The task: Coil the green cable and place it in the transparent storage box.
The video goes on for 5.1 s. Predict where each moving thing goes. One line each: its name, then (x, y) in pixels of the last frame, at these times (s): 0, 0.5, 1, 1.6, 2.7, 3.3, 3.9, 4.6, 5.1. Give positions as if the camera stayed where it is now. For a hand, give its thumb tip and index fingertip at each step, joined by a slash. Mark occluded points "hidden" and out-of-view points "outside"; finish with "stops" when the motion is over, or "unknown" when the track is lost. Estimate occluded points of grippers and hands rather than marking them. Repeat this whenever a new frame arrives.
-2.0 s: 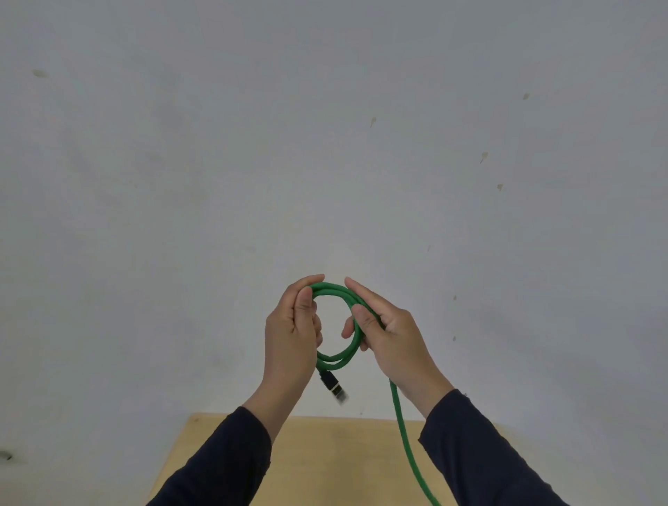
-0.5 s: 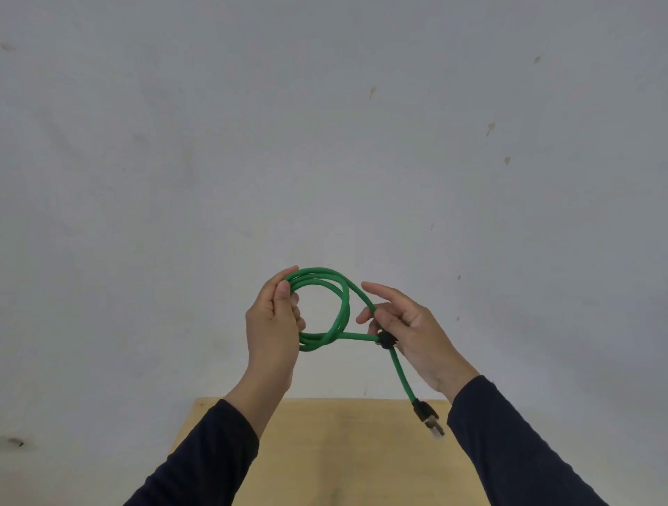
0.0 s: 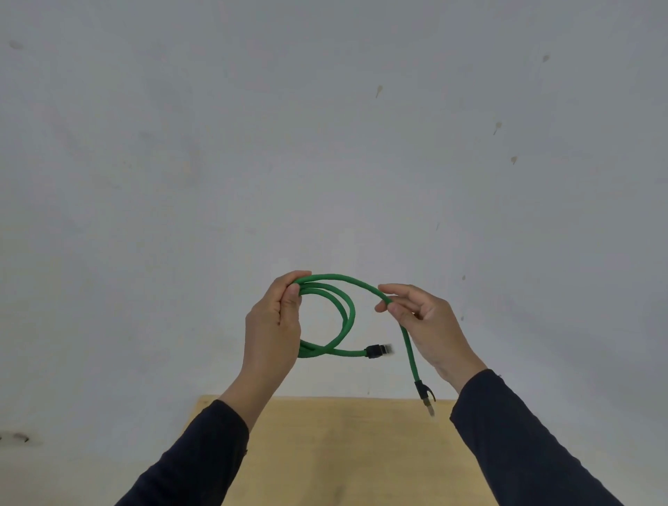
green cable: (332, 316) (356, 347) (349, 341) (334, 317) (331, 337) (343, 355) (328, 354) (318, 380) outside
left hand: (289, 283)/(312, 274) (323, 319)/(340, 313) (308, 313)/(329, 306) (289, 302)/(308, 290) (294, 297)/(315, 292) (316, 317)/(339, 311) (325, 324)/(323, 328) (292, 346)/(303, 344) (318, 495)/(328, 494)
right hand: (388, 304)/(377, 287) (410, 286)/(403, 275) (387, 317)/(382, 311) (333, 356)/(325, 343) (352, 322)/(330, 324) (335, 327)/(323, 309) (333, 318)/(320, 302) (339, 350)/(331, 328) (357, 500)/(352, 474)

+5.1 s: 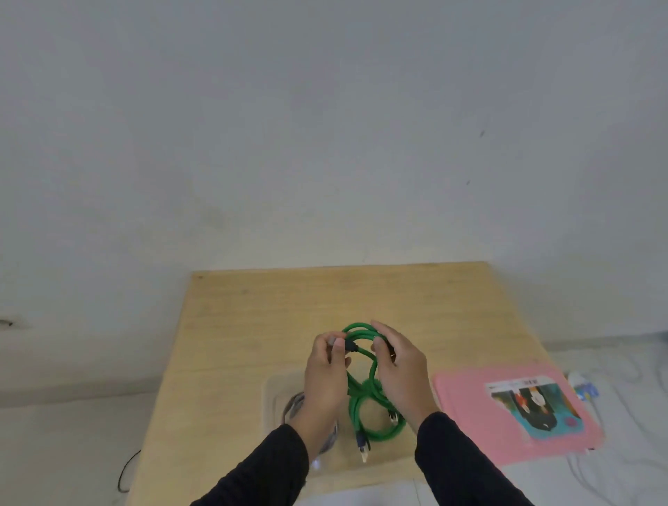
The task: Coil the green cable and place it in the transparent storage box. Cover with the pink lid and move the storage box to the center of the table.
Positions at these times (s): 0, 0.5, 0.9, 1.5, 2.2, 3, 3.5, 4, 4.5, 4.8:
green cable: (365, 357) (372, 388) (371, 392) (369, 389) (381, 409) (381, 409) (381, 409) hidden hidden hidden
pink lid with picture label: (517, 411) (517, 411) (517, 411) (517, 411) (517, 411) (535, 414) (512, 379) (360, 417) (353, 411) (352, 411)
transparent storage box: (350, 423) (350, 423) (350, 423) (350, 423) (350, 423) (350, 423) (350, 423) (350, 423) (350, 423) (358, 468)
left hand: (339, 338)/(349, 336) (354, 374)/(359, 372) (364, 393)/(366, 381) (359, 429)/(352, 391) (499, 439)/(491, 409) (490, 432)/(467, 408) (460, 402)/(435, 379) (292, 450)/(270, 423) (282, 436)/(266, 407) (280, 437)/(270, 404)
right hand: (376, 339)/(369, 320) (384, 372)/(374, 355) (380, 383)/(378, 365) (372, 393)/(376, 376) (531, 400)/(520, 376) (589, 426)/(585, 401) (566, 385)/(566, 361) (422, 421)/(426, 393) (415, 420)/(421, 395) (416, 418)/(419, 389)

